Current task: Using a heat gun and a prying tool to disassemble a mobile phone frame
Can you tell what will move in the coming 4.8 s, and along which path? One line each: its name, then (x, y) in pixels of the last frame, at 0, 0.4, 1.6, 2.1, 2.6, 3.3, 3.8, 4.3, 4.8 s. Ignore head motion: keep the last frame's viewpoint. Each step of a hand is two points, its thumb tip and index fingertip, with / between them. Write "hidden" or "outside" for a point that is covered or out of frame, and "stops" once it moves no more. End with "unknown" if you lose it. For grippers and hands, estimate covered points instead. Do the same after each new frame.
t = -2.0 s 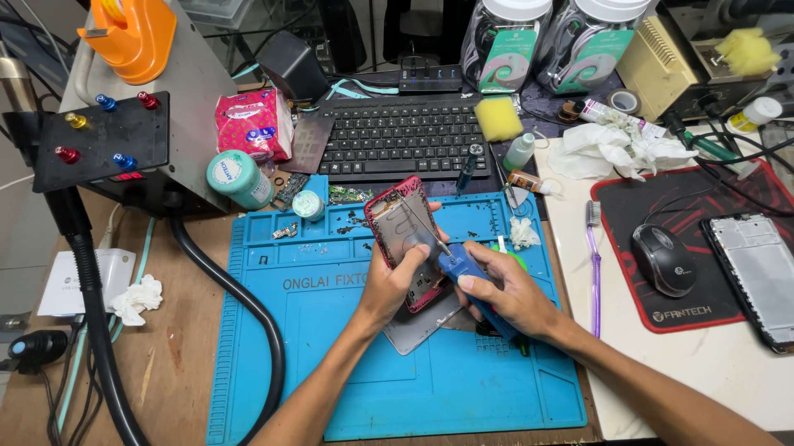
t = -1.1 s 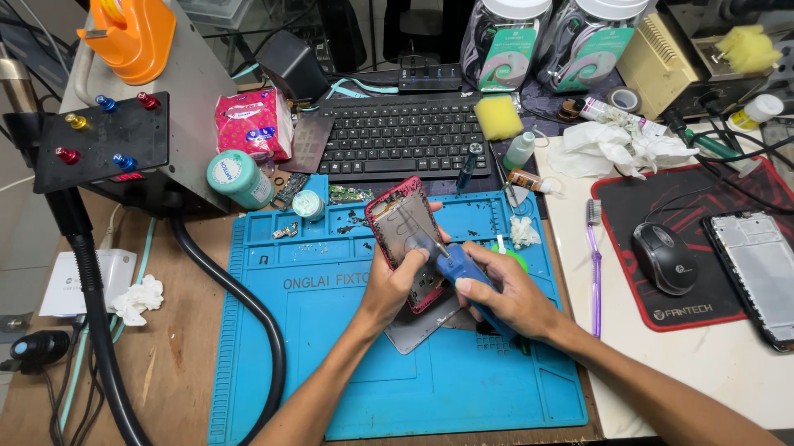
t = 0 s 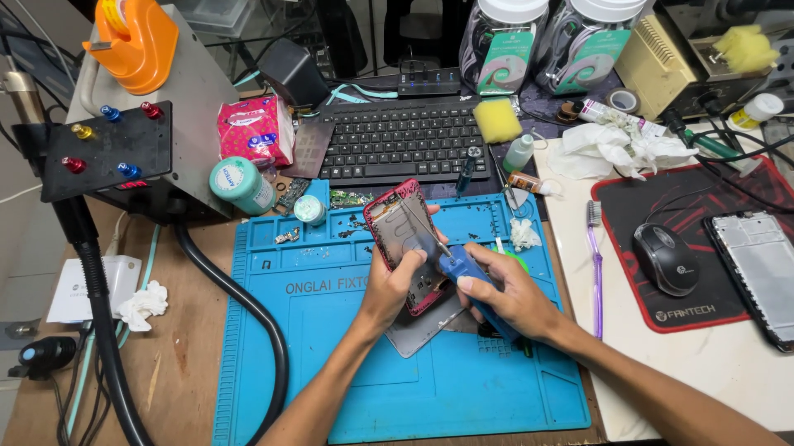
left hand: (423, 254)/(437, 207) (423, 245)/(429, 206) (449, 245)/(431, 203) stops
right hand: (456, 282)/(453, 283) (461, 276)/(454, 279) (449, 298)/(444, 279) (451, 296)/(447, 279) (447, 302)/(446, 282) stops

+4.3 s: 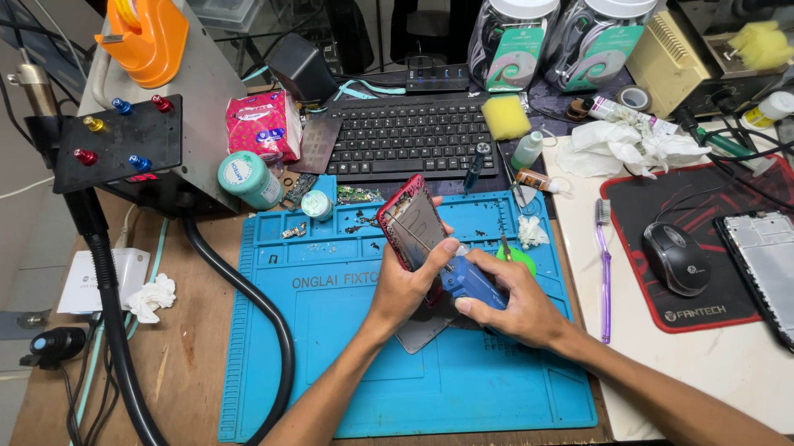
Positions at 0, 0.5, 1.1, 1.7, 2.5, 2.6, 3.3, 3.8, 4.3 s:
pink phone frame: (414, 237) (417, 239) (415, 243) (417, 245) (421, 246) (422, 247) (424, 249) (424, 249) (427, 261)
blue electric glue remover tool: (480, 290) (480, 291) (495, 270) (491, 270) (489, 271) (489, 272) (490, 272) (487, 274) (502, 253)
left hand: (456, 243)/(439, 197) (457, 243)/(443, 200) (439, 228)/(448, 211) (442, 232)/(452, 219) (451, 240)/(456, 219) (451, 242)/(456, 217) (455, 242)/(460, 225) (453, 238)/(459, 230) (444, 235)/(430, 235)
right hand: (455, 297)/(452, 274) (455, 298)/(451, 274) (471, 279)/(471, 252) (470, 279)/(469, 249) (463, 287)/(467, 245) (465, 288)/(468, 247) (466, 286)/(469, 247) (463, 290)/(467, 251) (481, 260)/(487, 241)

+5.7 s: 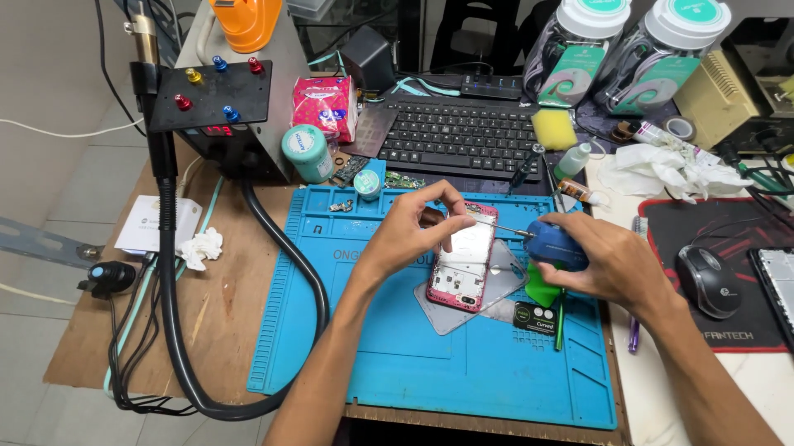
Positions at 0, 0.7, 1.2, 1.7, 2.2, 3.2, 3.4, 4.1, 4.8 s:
blue electric glue remover tool: (558, 247) (564, 276) (566, 293) (567, 300) (641, 257) (566, 269) (566, 269) (569, 248) (571, 245)
left hand: (473, 220)/(460, 221) (481, 318)/(468, 319) (490, 354)/(475, 364) (495, 373)/(478, 381) (450, 396)/(437, 401) (397, 203)/(414, 197) (394, 206)/(415, 189) (461, 229)/(452, 214) (485, 255)/(465, 234)
right hand: (539, 271)/(545, 222) (538, 298)/(562, 250) (548, 306)/(567, 259) (550, 297)/(568, 265) (593, 271)/(633, 234) (535, 290)/(560, 248) (534, 288)/(558, 248) (538, 267)/(554, 220) (538, 261)/(558, 213)

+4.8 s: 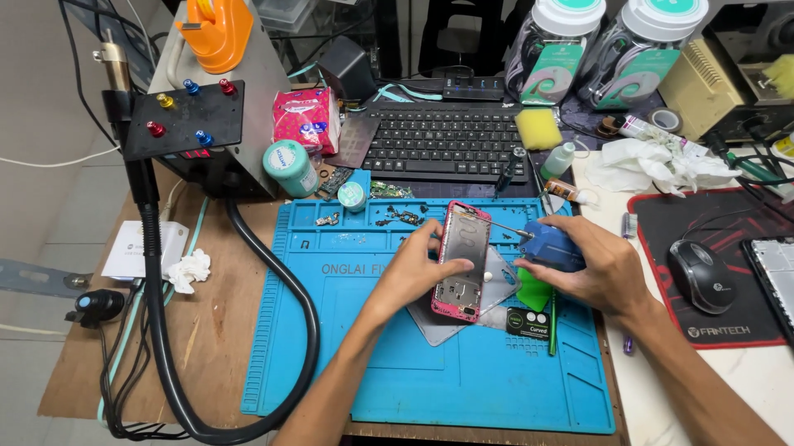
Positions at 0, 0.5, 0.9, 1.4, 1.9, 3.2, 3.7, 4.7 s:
pink phone frame: (462, 261) (450, 229) (447, 227) (440, 237) (450, 248) (454, 250) stops
blue electric glue remover tool: (555, 248) (559, 242) (551, 245) (538, 245) (542, 246) (545, 249) stops
left hand: (470, 262)/(450, 241) (446, 224)/(444, 205) (452, 230)/(446, 207) (461, 234)/(460, 208) (469, 247)/(467, 205) (470, 255)/(475, 215) (472, 256)/(478, 232) (474, 258)/(480, 234)
right hand: (523, 265)/(539, 216) (532, 265)/(556, 217) (528, 265)/(547, 219) (524, 264)/(535, 221) stops

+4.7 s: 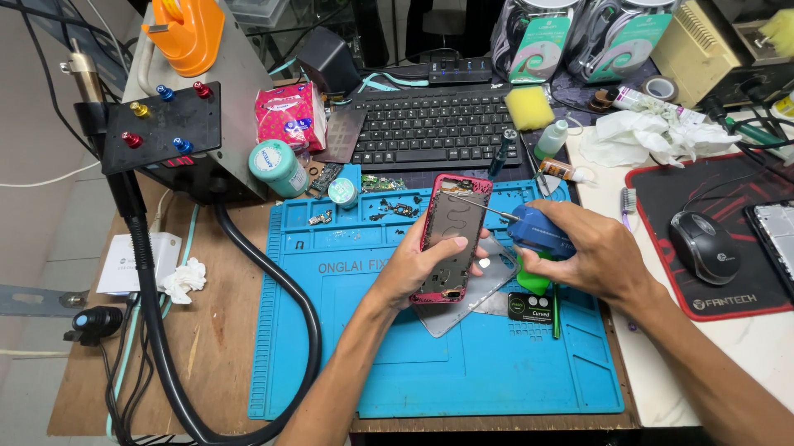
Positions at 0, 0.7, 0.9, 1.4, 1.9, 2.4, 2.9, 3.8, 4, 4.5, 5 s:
pink phone frame: (452, 239) (450, 238) (449, 238) (447, 237) (441, 254) stops
blue electric glue remover tool: (543, 233) (541, 233) (539, 235) (542, 234) (537, 233) (518, 242) (513, 280) (503, 278) stops
black heat gun with hose: (104, 142) (104, 142) (104, 142) (104, 142) (104, 142) (104, 142) (104, 142) (104, 142) (104, 142) (102, 141) (45, 172)
left hand: (469, 245)/(474, 219) (468, 242)/(472, 217) (467, 242)/(472, 217) (467, 240)/(471, 215) (445, 227)/(432, 222) (412, 213)/(408, 243) (383, 185)/(392, 228) (178, 213)/(209, 194) (132, 234)/(180, 207) (116, 218)/(152, 197) outside/(18, 235)
right hand: (518, 254)/(527, 205) (513, 256)/(521, 208) (513, 256)/(520, 209) (516, 255)/(524, 208) (512, 255)/(522, 206) (497, 263)/(509, 213) (481, 267)/(512, 242) (388, 297)/(402, 256) (365, 316)/(374, 281) (377, 324)/(387, 293) (407, 309)/(423, 285)

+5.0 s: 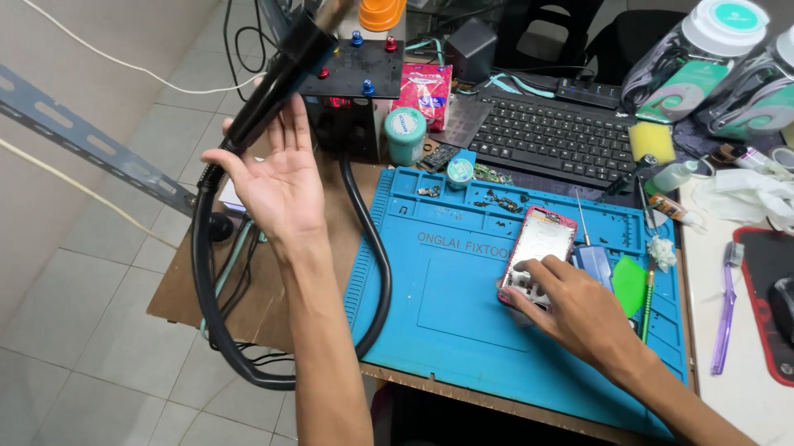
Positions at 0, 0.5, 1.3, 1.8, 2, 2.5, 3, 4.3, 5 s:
black heat gun with hose: (280, 81) (442, 128) (592, 138) (572, 150) (572, 158) (568, 156) (569, 160) (573, 163) (576, 169)
left hand: (203, 156)/(227, 129) (405, 131)/(382, 110) (637, 83)/(589, 126) (605, 113)/(573, 157) (605, 123)/(578, 166) (606, 120)/(577, 165) (604, 124)/(575, 167) (612, 127)/(582, 171) (617, 139)/(584, 178)
right hand: (507, 298)/(526, 280) (585, 253)/(591, 242) (614, 245)/(619, 243) (614, 254)/(614, 253) stops

